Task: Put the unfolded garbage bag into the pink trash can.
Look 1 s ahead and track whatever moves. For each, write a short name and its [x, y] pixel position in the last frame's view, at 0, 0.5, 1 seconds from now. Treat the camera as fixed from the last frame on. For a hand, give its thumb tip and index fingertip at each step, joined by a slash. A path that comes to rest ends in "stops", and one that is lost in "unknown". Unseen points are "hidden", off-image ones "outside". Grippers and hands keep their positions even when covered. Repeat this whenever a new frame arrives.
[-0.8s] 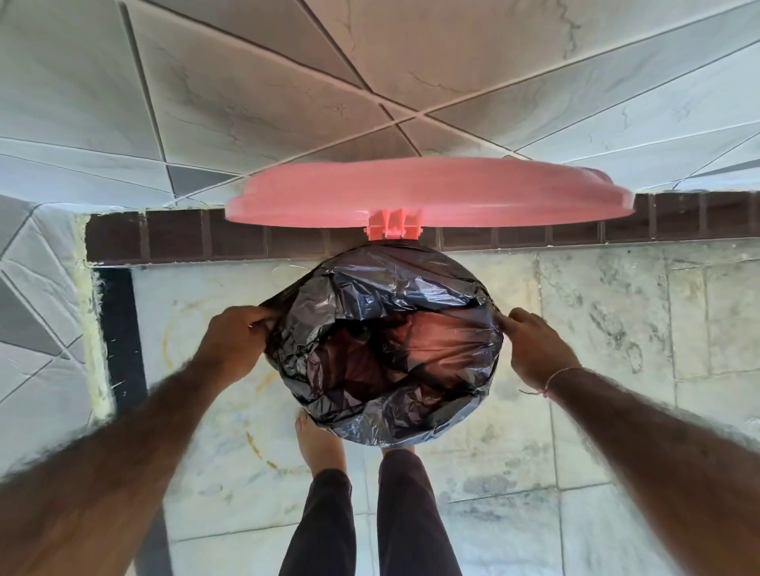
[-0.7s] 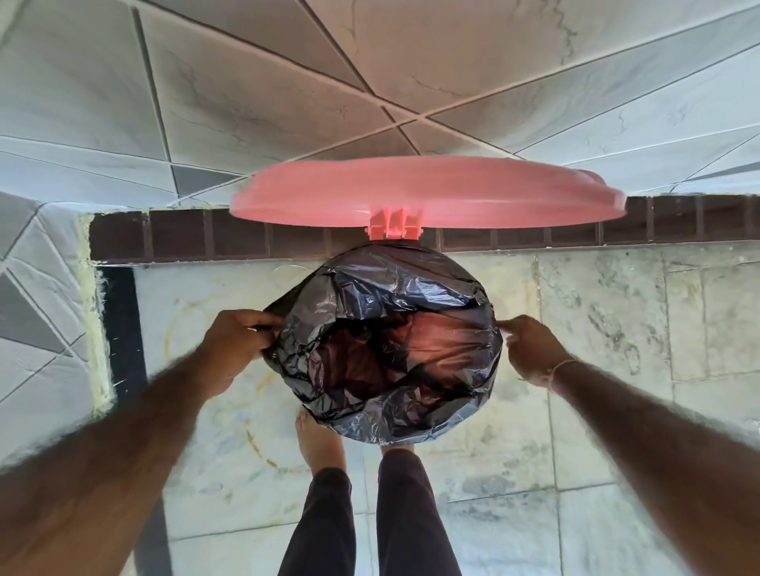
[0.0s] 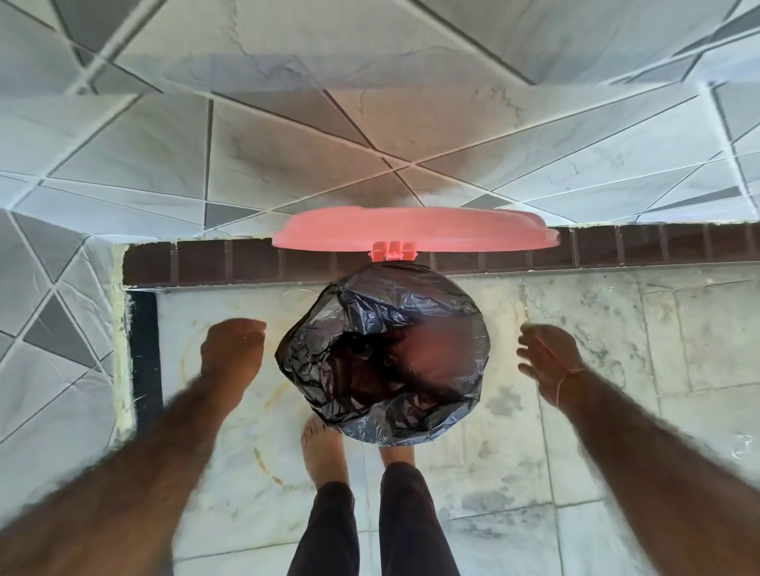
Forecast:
pink trash can lid: [414, 229] [403, 313] [394, 354]
left hand: [256, 334]/[269, 325] [277, 252]/[289, 271] [345, 388]/[351, 356]
right hand: [518, 330]/[520, 331] [537, 270]/[520, 295] [451, 402]/[436, 352]

